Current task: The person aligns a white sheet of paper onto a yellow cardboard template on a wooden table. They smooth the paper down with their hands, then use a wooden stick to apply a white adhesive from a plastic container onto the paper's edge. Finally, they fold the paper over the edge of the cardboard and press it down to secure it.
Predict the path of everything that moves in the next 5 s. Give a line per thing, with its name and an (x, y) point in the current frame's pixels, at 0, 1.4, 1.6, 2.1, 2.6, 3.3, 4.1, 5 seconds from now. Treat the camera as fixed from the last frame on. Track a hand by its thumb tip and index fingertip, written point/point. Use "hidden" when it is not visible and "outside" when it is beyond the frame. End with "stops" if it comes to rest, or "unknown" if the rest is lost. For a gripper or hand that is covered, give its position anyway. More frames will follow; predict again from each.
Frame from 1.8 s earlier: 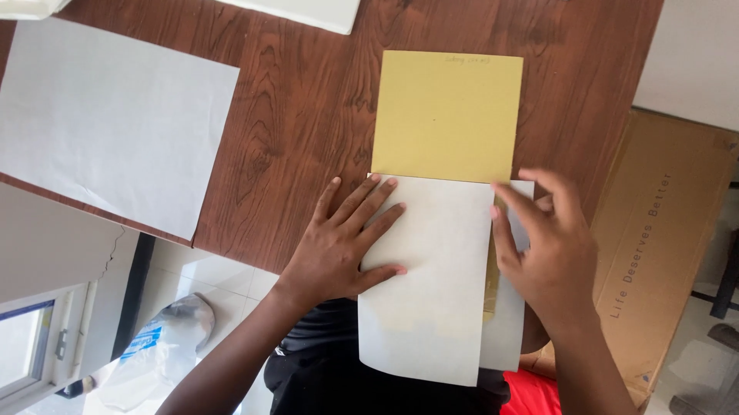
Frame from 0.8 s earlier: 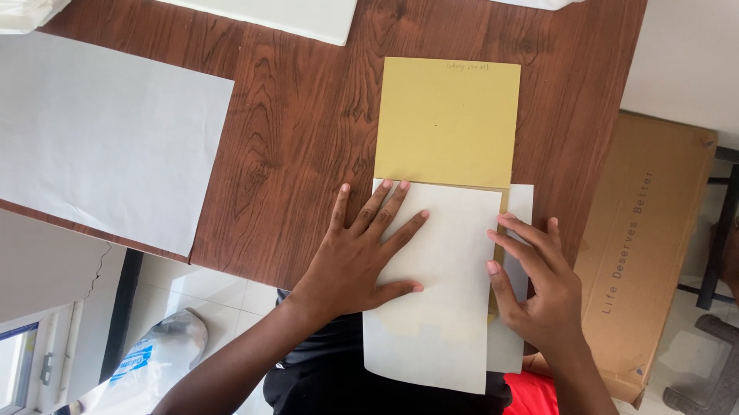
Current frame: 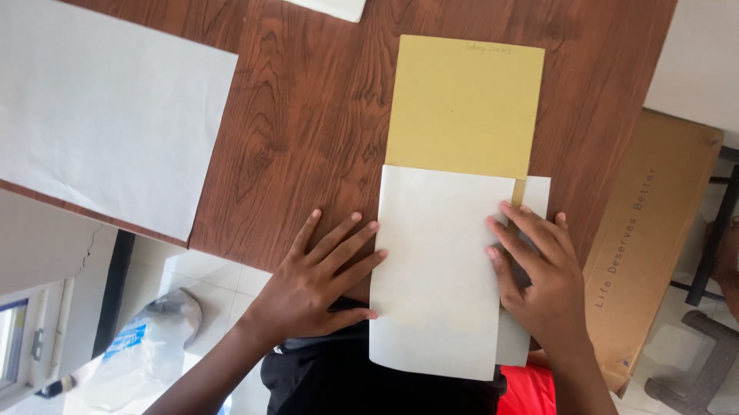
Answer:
folded white paper sheet: (445, 272) (437, 276) (426, 262) (422, 265) (419, 268) (420, 266) (426, 263) (428, 265)
yellow cardboard template: (462, 129) (462, 149) (480, 140) (480, 141) (476, 140) (474, 134) (479, 132) (470, 127)
left hand: (383, 307)/(384, 251) (362, 346)/(343, 364) (319, 306)/(305, 308) (391, 289)/(396, 233) (392, 289)/(401, 226) (413, 313)/(424, 218) (434, 292)/(432, 212) (450, 288)/(440, 203)
right hand: (495, 243)/(490, 222) (491, 258)/(488, 239) (490, 266)/(483, 246) (526, 177)/(512, 160) (460, 47)/(504, 49) (457, 39)/(508, 47) (465, 31)/(514, 38) (457, 29)/(505, 35)

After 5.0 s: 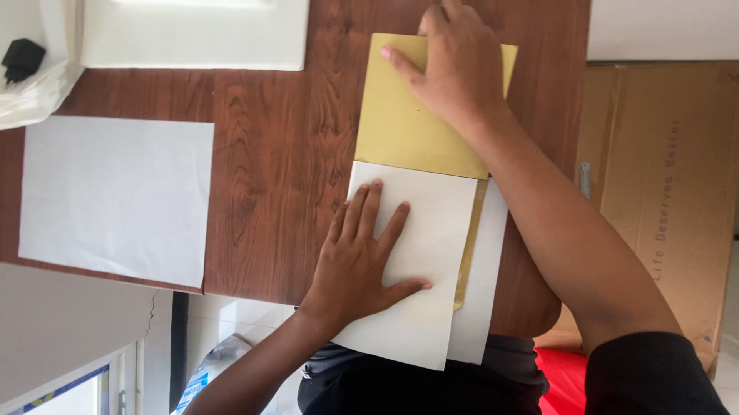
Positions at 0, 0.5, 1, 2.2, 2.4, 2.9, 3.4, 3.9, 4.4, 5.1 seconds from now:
folded white paper sheet: (409, 263) (411, 258) (415, 258) (410, 252) (410, 255) (412, 251) (415, 250) (420, 248) stops
yellow cardboard template: (428, 127) (431, 124) (433, 120) (425, 114) (421, 129) (411, 121) (413, 113) stops
left hand: (434, 281)/(407, 203) (441, 281)/(411, 198) (442, 280)/(410, 200) (368, 271)/(379, 184) (362, 295)/(379, 185) (370, 294)/(376, 182) (381, 279)/(379, 183) (442, 263)/(449, 181) (445, 263)/(457, 180) (447, 263)/(456, 182)
right hand: (388, 45)/(431, 38) (354, 145)/(359, 124) (357, 165)/(358, 128) (404, 281)/(407, 211) (405, 302)/(408, 212) (388, 311)/(380, 244) (442, 265)/(445, 217) (505, 273)/(521, 249) (524, 339)/(549, 338) (498, 299)/(515, 292)

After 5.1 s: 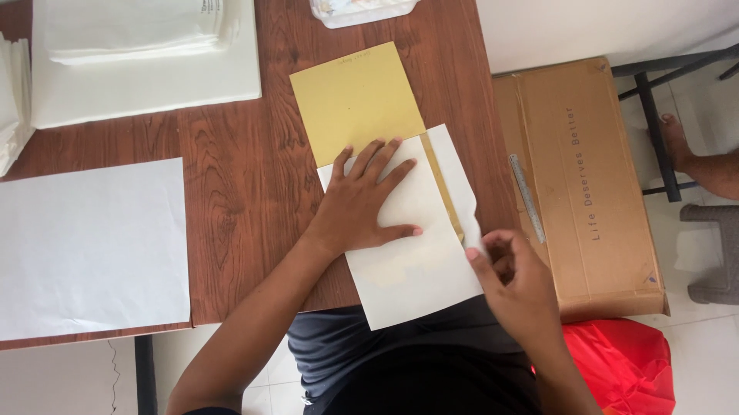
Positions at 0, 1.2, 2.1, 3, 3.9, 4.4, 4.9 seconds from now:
left hand: (422, 233)/(412, 164) (429, 230)/(410, 148) (421, 199)/(402, 141) (421, 203)/(397, 138) (422, 199)/(401, 141) stops
right hand: (471, 250)/(483, 244) (457, 257)/(447, 196) (473, 216)/(481, 202) (465, 202)/(483, 228) (464, 207)/(476, 228) (465, 205)/(478, 225) (461, 219)/(446, 207)

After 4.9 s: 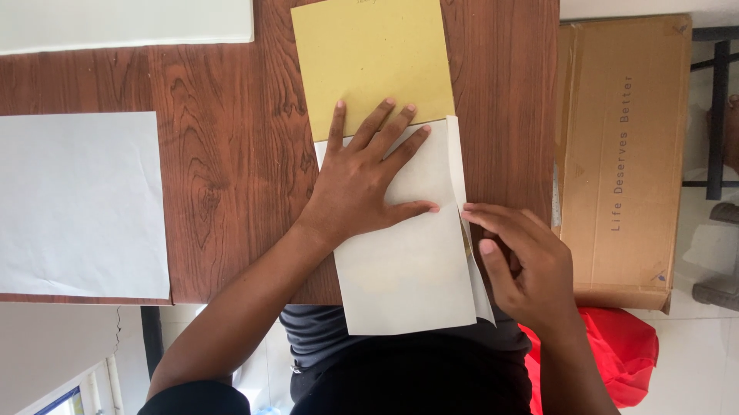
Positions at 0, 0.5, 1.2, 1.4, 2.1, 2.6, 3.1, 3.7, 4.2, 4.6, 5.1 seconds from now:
folded white paper sheet: (400, 229) (398, 231) (399, 226) (398, 225) (392, 224) (389, 219) (387, 216) (388, 216) (389, 210) (388, 214) (387, 219)
yellow cardboard template: (378, 85) (378, 85) (380, 91) (374, 92) (360, 83) (364, 86) (364, 76) (366, 78) (369, 86) (365, 84) (363, 76)
left hand: (441, 205)/(426, 130) (443, 208)/(429, 128) (441, 206)/(435, 137) (442, 200)/(431, 132) (429, 190)/(417, 134) (431, 185)/(422, 129) (426, 181)/(417, 118) (425, 179)/(416, 118) (428, 182)/(417, 119) (428, 184)/(415, 121) (426, 185)/(414, 124)
right hand: (481, 238)/(465, 218) (467, 242)/(447, 232) (470, 267)/(471, 230) (451, 326)/(469, 267) (467, 312)/(456, 295) (462, 259)/(447, 232) (460, 295)/(452, 265) (458, 218)/(445, 208) (441, 293)/(440, 217) (440, 349)/(445, 269) (441, 372)/(446, 310)

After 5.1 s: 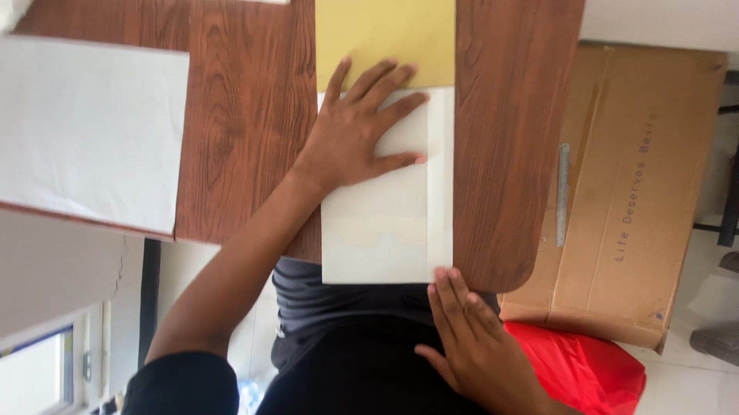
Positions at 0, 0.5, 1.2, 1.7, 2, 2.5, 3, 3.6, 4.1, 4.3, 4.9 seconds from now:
wooden glue stick: hidden hidden hidden outside outside outside outside (504, 206) (494, 214) (496, 201) (495, 211)
left hand: (427, 155)/(425, 95) (423, 153)/(428, 97) (418, 144)/(424, 97) (407, 150)/(417, 113) (402, 156)/(415, 106) (371, 149)/(407, 107) (378, 151)/(393, 121) (387, 167)/(390, 124) (390, 165)/(407, 102) stops
right hand: (414, 341)/(429, 281) (441, 180)/(438, 140) (441, 153)/(438, 126) (432, 223)/(441, 201) (466, 208)/(464, 198) outside outside (591, 232)/(586, 235) (537, 236)/(545, 216) (535, 225)/(541, 205) (526, 227)/(533, 209)

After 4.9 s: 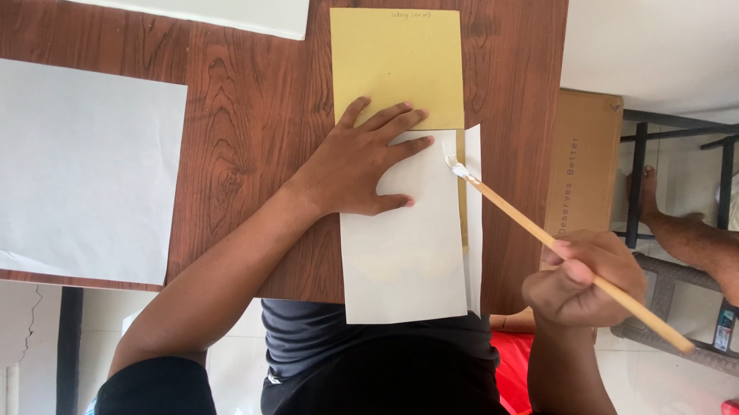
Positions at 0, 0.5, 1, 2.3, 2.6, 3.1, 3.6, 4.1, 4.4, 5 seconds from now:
wooden glue stick: (570, 256) (584, 247) (580, 237) (592, 307) (576, 308) (546, 322) (567, 338) (580, 327) (577, 340) (577, 321)
left hand: (411, 203)/(427, 143) (412, 228)/(429, 141) (412, 236)/(429, 139) (412, 248)/(429, 137) (412, 249)/(428, 137) (411, 250)/(428, 138) (413, 248)/(429, 137) (416, 252)/(431, 137) (420, 258)/(431, 137) (417, 250)/(427, 136)
right hand: (579, 265)/(567, 244) (596, 256)/(580, 236) (589, 238)/(566, 226) (610, 312)/(589, 288) (584, 313)/(568, 293) (567, 351)/(559, 334) (598, 362)/(580, 342) (600, 351)/(585, 329) (595, 357)/(572, 337) (583, 331)/(557, 319)

